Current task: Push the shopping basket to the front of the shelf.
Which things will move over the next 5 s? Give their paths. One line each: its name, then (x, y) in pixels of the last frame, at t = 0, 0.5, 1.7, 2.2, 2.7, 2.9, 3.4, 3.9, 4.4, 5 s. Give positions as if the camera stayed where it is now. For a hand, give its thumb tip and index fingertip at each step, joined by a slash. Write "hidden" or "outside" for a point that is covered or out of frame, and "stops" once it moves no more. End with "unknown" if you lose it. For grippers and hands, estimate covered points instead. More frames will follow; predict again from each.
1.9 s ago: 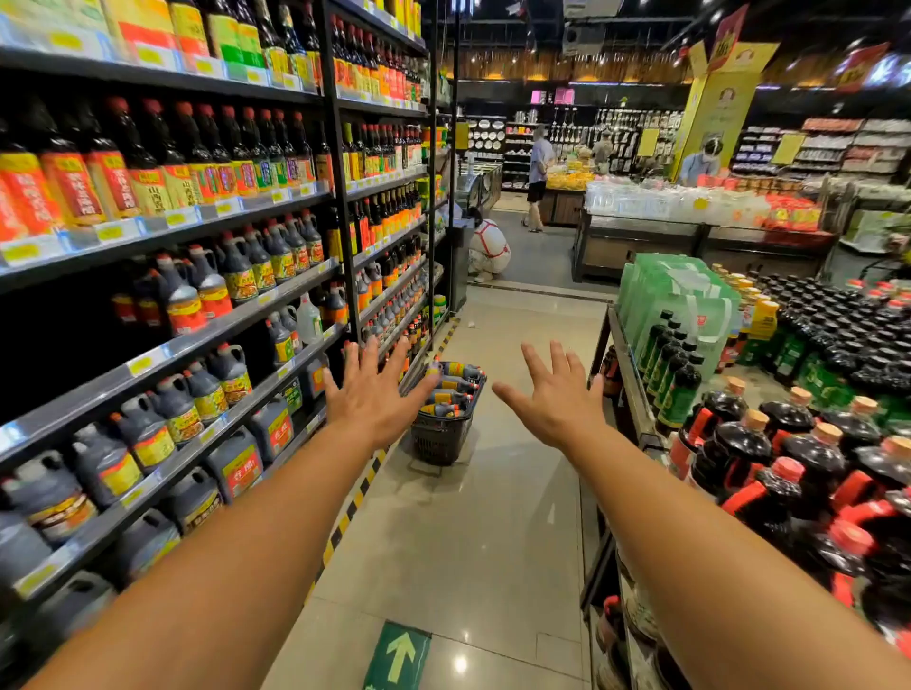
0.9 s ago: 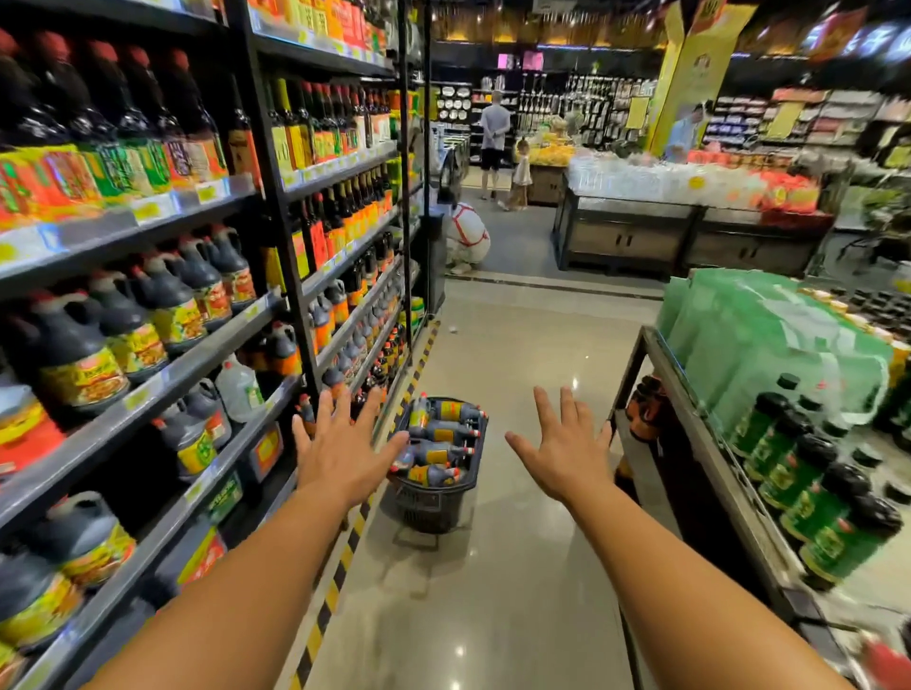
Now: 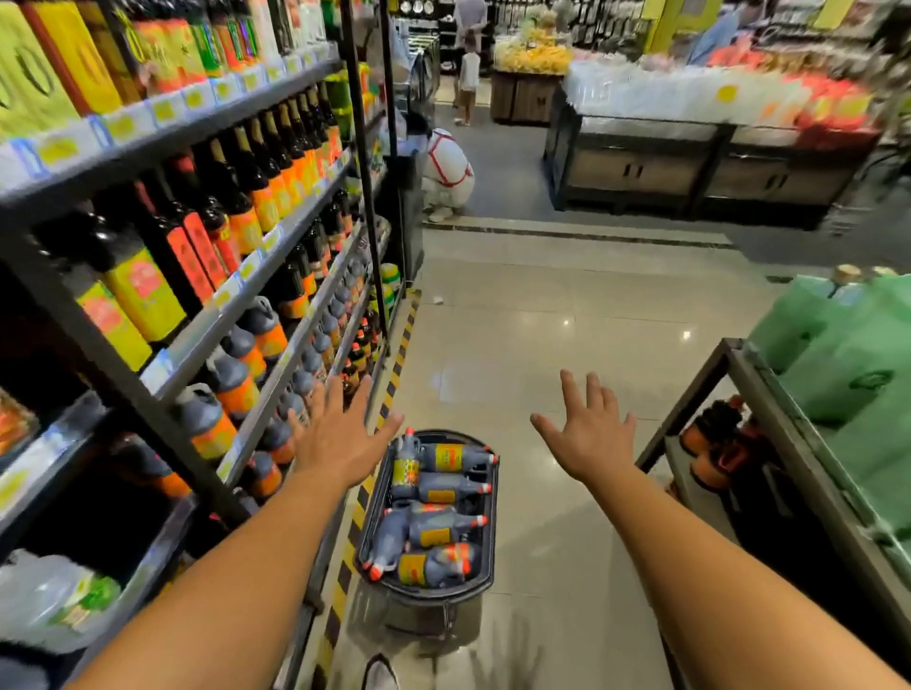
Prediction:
black shopping basket: (431, 519) (431, 519) (437, 534) (439, 535) (430, 576) (427, 603) outside outside outside outside
left hand: (401, 410)/(364, 372) (387, 422)/(362, 415) (381, 496)/(369, 506) (380, 497)/(367, 510) (371, 534)/(357, 540) (366, 559)/(350, 562) (333, 651)/(317, 655) outside outside outside
right hand: (535, 411)/(569, 370) (505, 439)/(532, 431) (495, 518)/(490, 533) (494, 518)/(491, 534) (493, 563)/(488, 581) (492, 599)/(487, 616) outside outside outside outside

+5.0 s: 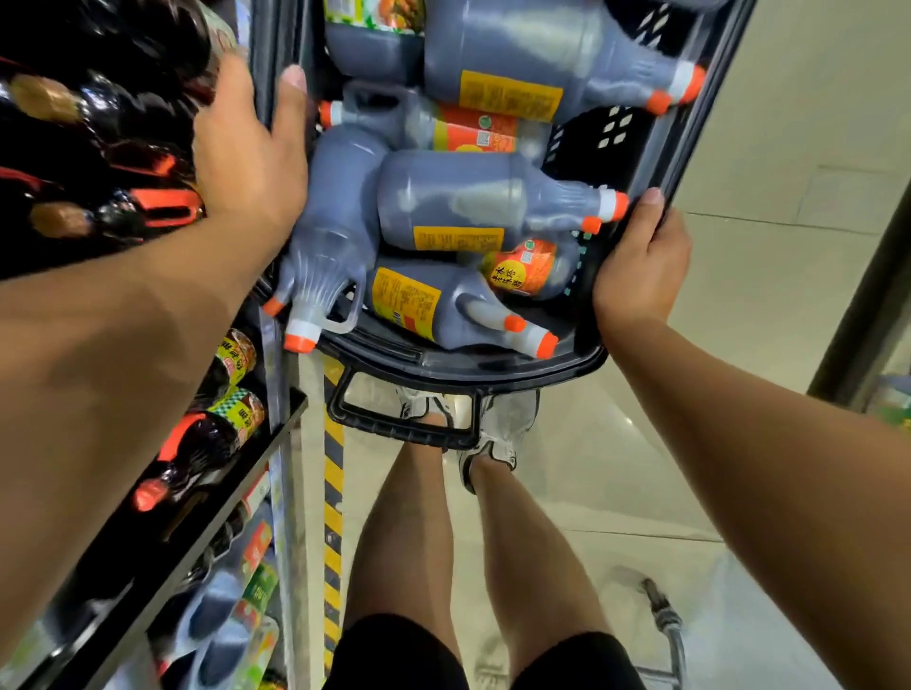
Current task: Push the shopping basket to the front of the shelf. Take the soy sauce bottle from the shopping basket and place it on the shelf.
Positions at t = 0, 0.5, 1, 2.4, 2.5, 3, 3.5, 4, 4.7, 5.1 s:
black shopping basket: (477, 185) (445, 319) (395, 336) hidden hidden hidden hidden hidden hidden hidden
yellow-label soy sauce bottle: (473, 202) (473, 202) (473, 202) (555, 302) (530, 269) hidden hidden hidden hidden hidden
left hand: (287, 65)/(257, 90) (273, 225)/(252, 228) (267, 259)/(233, 253) unknown
right hand: (657, 200)/(623, 230) (605, 318)/(579, 336) (601, 358)/(614, 365) (497, 398)/(528, 329) (460, 423)/(504, 276) unknown

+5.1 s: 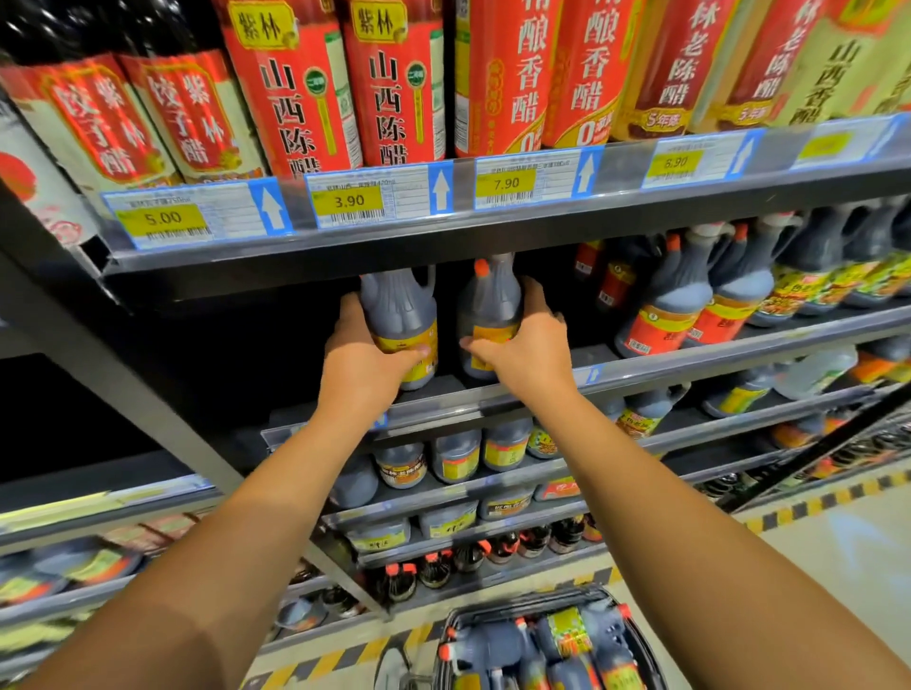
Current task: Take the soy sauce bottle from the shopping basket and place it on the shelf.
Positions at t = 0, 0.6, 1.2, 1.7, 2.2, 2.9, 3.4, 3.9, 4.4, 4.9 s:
yellow-label soy sauce bottle: (401, 324) (407, 298) (413, 296) (385, 273) (407, 272) stops
yellow-label soy sauce bottle: (491, 320) (470, 274) (460, 277) (472, 277) stops
yellow-label soy sauce bottle: (491, 646) (491, 646) (491, 646) (491, 646) (491, 646) (491, 646) (486, 645) (482, 644) (503, 652) (517, 582)
yellow-label soy sauce bottle: (572, 674) (572, 674) (572, 674) (572, 674) (572, 674) (572, 674) (579, 688) outside outside (657, 648)
left hand: (427, 346)/(371, 298) (420, 296)/(385, 265) (420, 264)/(381, 246) (425, 278)/(386, 258) (608, 633)/(601, 567) (511, 653)/(495, 669) unknown
right hand: (463, 340)/(519, 286) (440, 283)/(495, 257) (440, 263)/(480, 243) (514, 319)/(560, 281) (650, 682)/(679, 685) outside outside outside outside (631, 664)/(673, 644)

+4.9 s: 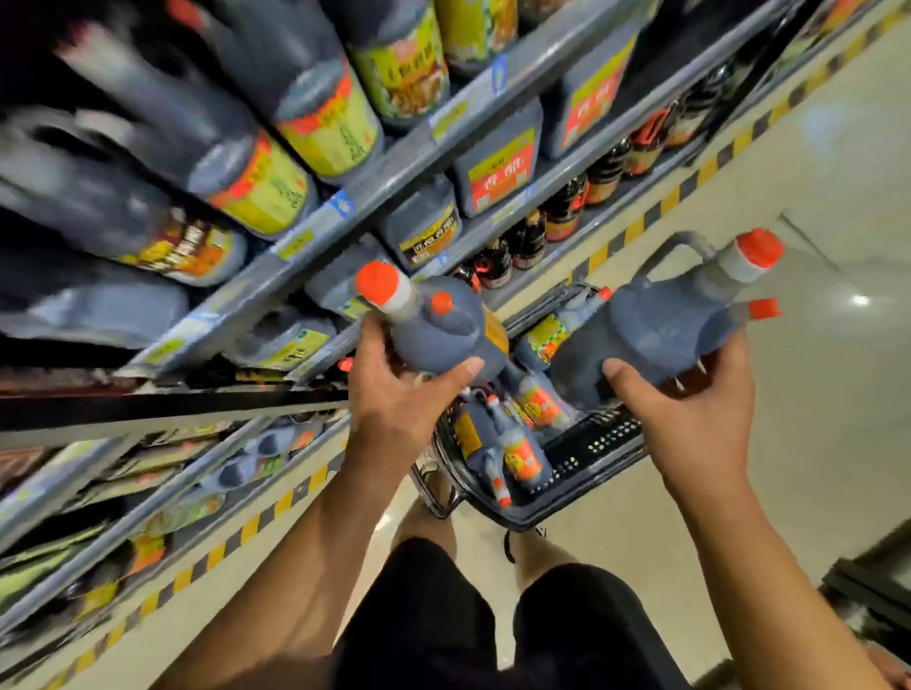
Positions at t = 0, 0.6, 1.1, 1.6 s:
yellow-label soy sauce bottle: (444, 330) outside outside outside
yellow-label soy sauce bottle: (648, 330) hidden hidden outside

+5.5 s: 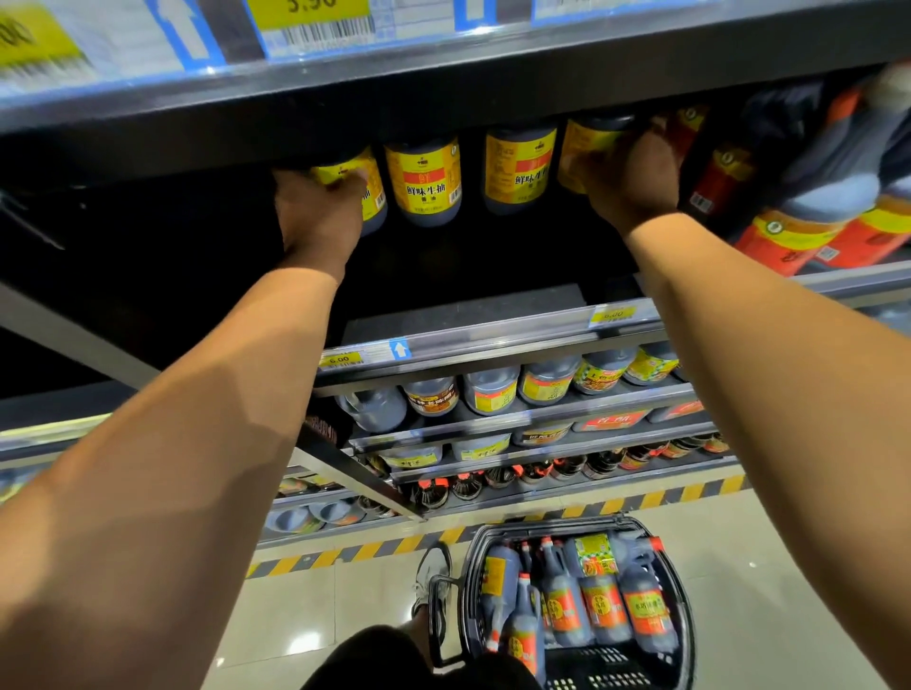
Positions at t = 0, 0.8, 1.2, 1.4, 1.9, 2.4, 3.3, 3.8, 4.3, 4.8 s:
yellow-label soy sauce bottle: (346, 189) hidden hidden hidden hidden hidden hidden hidden (328, 194) (328, 194)
soy sauce bottle with green checkered label: (601, 553) (601, 553) (601, 553) (601, 553) hidden hidden hidden (529, 532) (491, 472) (406, 338)
yellow-label soy sauce bottle: (497, 583) (497, 583) (497, 583) (497, 583) (497, 583) (497, 583) (563, 597) (624, 609) (713, 562) (639, 337)
left hand: (363, 162)/(303, 152) (616, 594)/(615, 538) (560, 602)/(556, 565) (590, 585)/(582, 553) unknown
right hand: (568, 153)/(619, 129) (698, 670)/(728, 658) outside (635, 659)/(651, 673) unknown

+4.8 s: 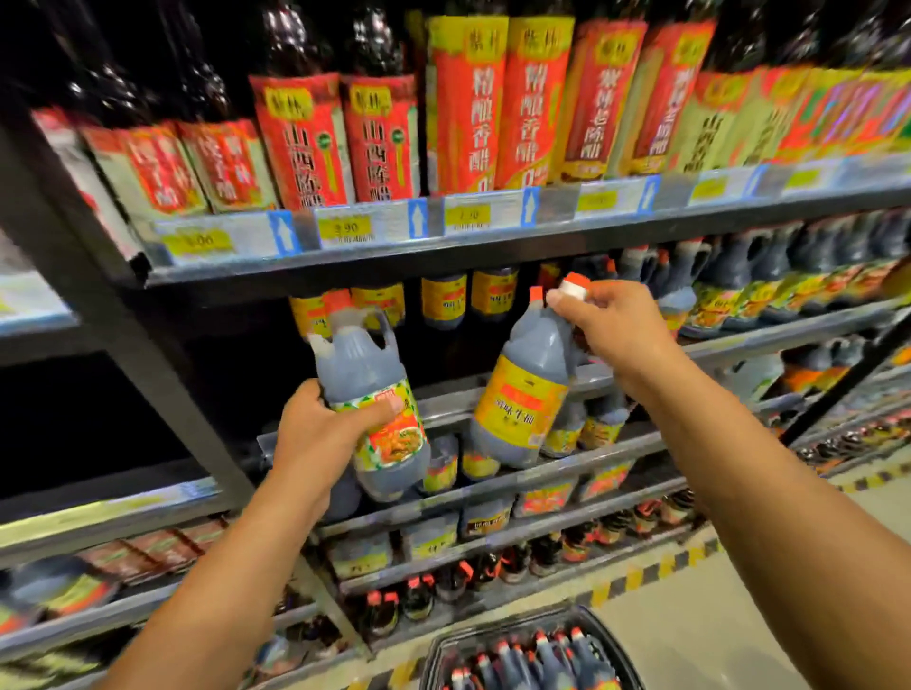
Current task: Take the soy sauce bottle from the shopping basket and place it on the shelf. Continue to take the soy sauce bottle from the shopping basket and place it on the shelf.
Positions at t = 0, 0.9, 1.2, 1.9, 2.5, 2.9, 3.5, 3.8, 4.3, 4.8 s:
soy sauce bottle with green checkered label: (373, 413) (367, 349) (371, 348) (382, 333) (386, 327) (383, 324) (383, 320) (385, 316) (422, 341) hidden
yellow-label soy sauce bottle: (524, 387) (460, 321) (451, 330) (454, 319) (452, 317) (454, 312) (453, 305) (457, 306) (479, 325) hidden
left hand: (397, 406)/(365, 383) (396, 359)/(349, 320) (398, 362)/(350, 325) (400, 346)/(359, 318) (403, 340)/(364, 306) (401, 350)/(364, 316) (405, 343)/(368, 316) (407, 343)/(370, 314) (542, 542)/(538, 499) (520, 618)/(492, 603)
right hand: (547, 292)/(577, 322) (469, 266)/(485, 249) (455, 309)/(485, 276) (462, 341)/(468, 310) (451, 331)/(465, 307) (466, 339)/(471, 315) (466, 332)/(473, 305) (462, 342)/(481, 317) (663, 627)/(694, 624) outside

